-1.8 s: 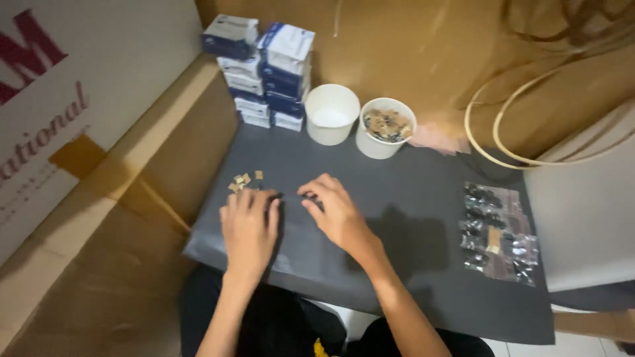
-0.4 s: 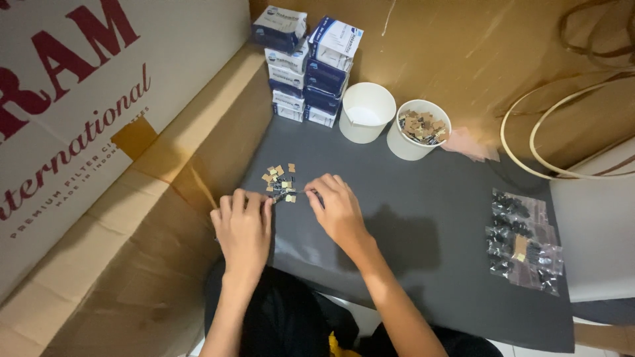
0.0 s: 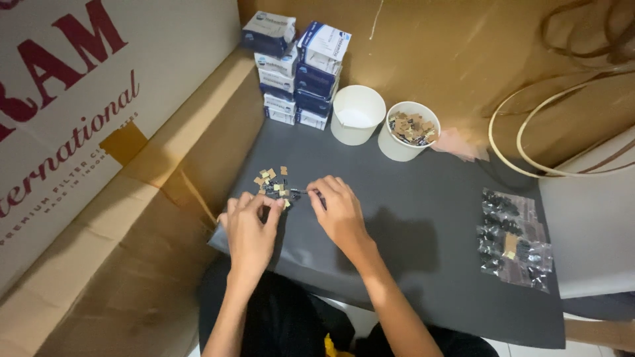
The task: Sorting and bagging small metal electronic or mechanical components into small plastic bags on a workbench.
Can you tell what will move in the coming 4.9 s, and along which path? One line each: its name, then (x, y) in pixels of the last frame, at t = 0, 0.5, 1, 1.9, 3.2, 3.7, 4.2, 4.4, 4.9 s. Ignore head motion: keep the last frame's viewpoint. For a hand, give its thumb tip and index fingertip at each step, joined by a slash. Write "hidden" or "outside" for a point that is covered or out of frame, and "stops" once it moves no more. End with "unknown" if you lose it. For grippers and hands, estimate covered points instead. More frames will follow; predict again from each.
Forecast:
small tan and black component: (303, 191) (382, 213) (409, 221) (406, 222) (410, 227) stops
small tan and black component: (285, 202) (356, 214) (382, 220) (380, 221) (385, 220) stops
small tan and black component: hidden (281, 205) (281, 205) (281, 205) (282, 204) (320, 215) (407, 231) stops
small tan and black component: hidden hidden hidden hidden (268, 201) (310, 213) (393, 232) stops
left hand: (281, 202)/(275, 217) (357, 214)/(350, 218) (379, 221)/(379, 220) (381, 226)/(378, 224) (266, 209)/(265, 206) (310, 216)/(310, 215) (379, 232)/(378, 227) (379, 231)/(375, 226) (351, 218)/(346, 213)
right hand: (310, 193)/(309, 193) (390, 218)/(389, 219) (411, 226)/(408, 223) (410, 226)/(414, 227) (282, 210)/(286, 202) (324, 217)/(325, 216) (415, 225)/(418, 223) (415, 224)/(418, 221) (395, 214)/(393, 212)

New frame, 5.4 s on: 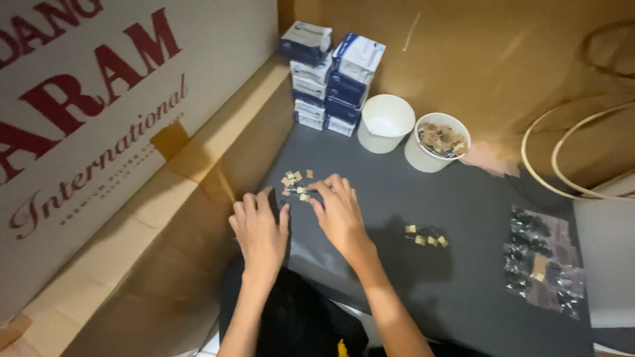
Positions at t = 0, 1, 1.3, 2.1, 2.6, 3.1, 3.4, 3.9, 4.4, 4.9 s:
small tan and black component: (303, 189) (349, 200) (422, 220) (430, 229) stops
small tan and black component: (286, 193) (335, 200) (406, 219) (412, 224) stops
small tan and black component: hidden hidden hidden hidden hidden hidden hidden hidden (305, 187) (330, 191)
left hand: (286, 208)/(269, 195) (331, 213)/(325, 214) (398, 227)/(392, 225) (404, 235)/(399, 229) (405, 238)/(400, 230) (399, 234)/(401, 228) (399, 234)/(398, 228) (330, 199)/(329, 194) (296, 174)/(293, 175) (324, 189)/(320, 187)
right hand: (312, 202)/(310, 193) (353, 209)/(355, 201) (428, 231)/(429, 223) (441, 241)/(441, 239) (432, 243)/(438, 246) (429, 244)/(432, 242) (430, 242)/(432, 239) (360, 210)/(360, 203) (304, 189)/(307, 182) (333, 200)/(335, 195)

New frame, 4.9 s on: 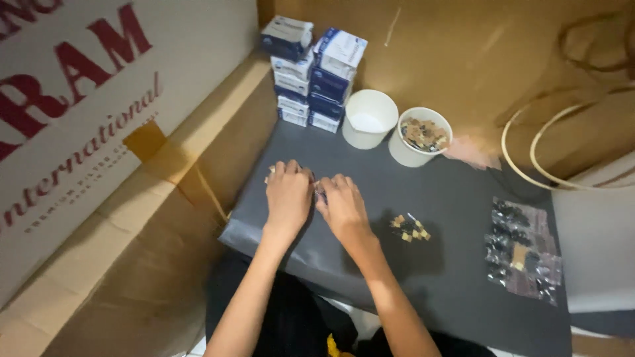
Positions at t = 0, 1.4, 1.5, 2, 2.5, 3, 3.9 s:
small tan and black component: (317, 189) (423, 229) (423, 226) (419, 227) (419, 227) (419, 227) hidden
left hand: (312, 187)/(307, 185) (389, 220)/(388, 221) (389, 219)/(387, 221) (398, 223)/(398, 222) (399, 223)/(398, 225) (399, 235)/(400, 228) (387, 222)/(397, 223)
right hand: (321, 198)/(322, 194) (432, 236)/(427, 226) (430, 235)/(426, 225) (438, 235)/(420, 232) (441, 238)/(429, 237) (443, 238)/(433, 239) (428, 233)/(411, 227)

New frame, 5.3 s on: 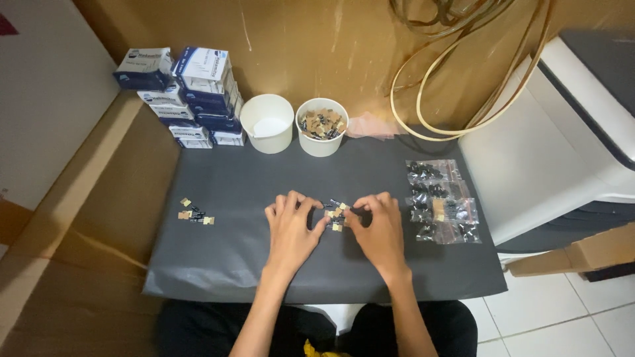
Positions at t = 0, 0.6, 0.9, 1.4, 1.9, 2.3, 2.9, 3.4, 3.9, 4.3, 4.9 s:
small tan and black component: (186, 215) (186, 215) (184, 217) (183, 221) (227, 209) (317, 208) (323, 209) hidden hidden hidden hidden
small tan and black component: (207, 220) (207, 220) (207, 220) (207, 221) (249, 204) (339, 207) (344, 208) hidden hidden hidden hidden
left hand: (326, 221)/(319, 212) (286, 207)/(284, 205) (181, 221)/(176, 207) (186, 222)/(185, 224) (224, 211)/(224, 213) (311, 211)/(311, 215) (320, 214)/(318, 210) (350, 179)/(348, 178) (343, 171)/(344, 173) (341, 171)/(340, 173) (344, 168)/(345, 171)
right hand: (347, 213)/(357, 215) (309, 210)/(314, 202) (231, 224)/(233, 216) (218, 223)/(219, 220) (260, 205)/(260, 204) (343, 208)/(343, 208) (349, 211)/(348, 212) (371, 162)/(370, 161) (376, 143)/(381, 132) (376, 143)/(384, 130) (382, 142)/(383, 137)

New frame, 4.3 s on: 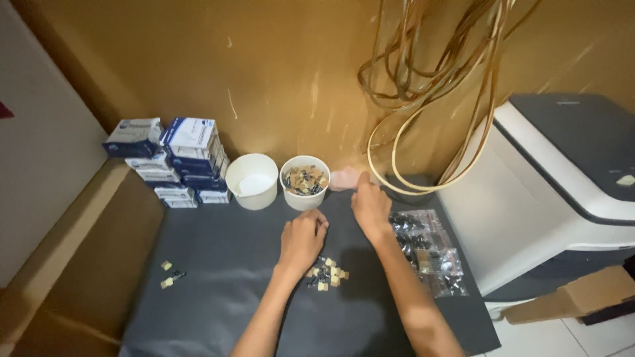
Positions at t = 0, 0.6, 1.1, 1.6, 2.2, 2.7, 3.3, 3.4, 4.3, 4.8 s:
small clear zip bag: (363, 179) (354, 179) (298, 203) (294, 211) (297, 216) (302, 213) (305, 220) (303, 222) (292, 216) (296, 218)
small tan and black component: hidden hidden hidden hidden hidden hidden hidden hidden (318, 259) (326, 231)
left hand: (323, 225)/(323, 226) (327, 223)/(328, 225) (268, 193)/(304, 188) (270, 199)/(304, 192) (281, 203)/(311, 198) (312, 226)/(303, 207) (318, 238)/(313, 216) (318, 237)/(313, 213) (308, 227)/(294, 199) (308, 227)/(298, 203)
right hand: (358, 195)/(364, 182) (362, 195)/(363, 191) (313, 209)/(314, 209) (307, 221)/(309, 220) (304, 228)/(304, 228) (322, 215)/(314, 203) (317, 225)/(299, 233) (319, 224)/(301, 232) (318, 259)/(318, 248) (328, 226)/(322, 220)

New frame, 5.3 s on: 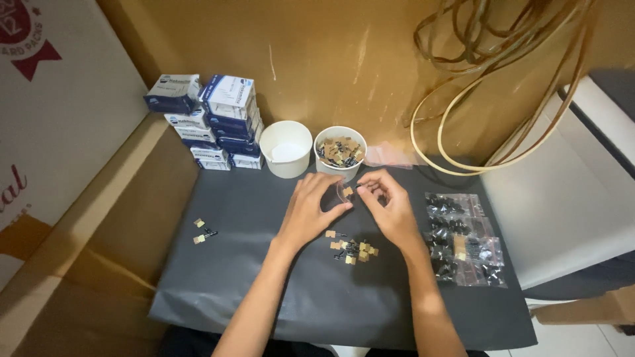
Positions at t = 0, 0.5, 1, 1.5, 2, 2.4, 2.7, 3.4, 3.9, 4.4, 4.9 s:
small clear zip bag: (337, 193) (338, 194) (333, 191) (333, 190) (328, 184) (330, 184) (336, 193) stops
small tan and black component: (331, 234) (331, 234) (331, 234) (332, 233) (344, 202) (346, 186) (343, 191) (333, 195) hidden hidden hidden
left hand: (351, 207)/(343, 179) (350, 205)/(344, 177) (348, 202)/(339, 174) (346, 199)/(338, 173) (340, 194)/(331, 168) (341, 195)/(334, 169) (349, 203)/(344, 177) (348, 202)/(342, 174) stops
right hand: (360, 188)/(360, 182) (353, 193)/(347, 189) (362, 190)/(357, 186) (334, 241)/(334, 228) (356, 209)/(354, 203) (359, 188)/(357, 184) (353, 191)/(348, 185) (357, 190)/(347, 189) (343, 201)/(337, 194) (341, 203)/(336, 198) (338, 203)/(331, 196)

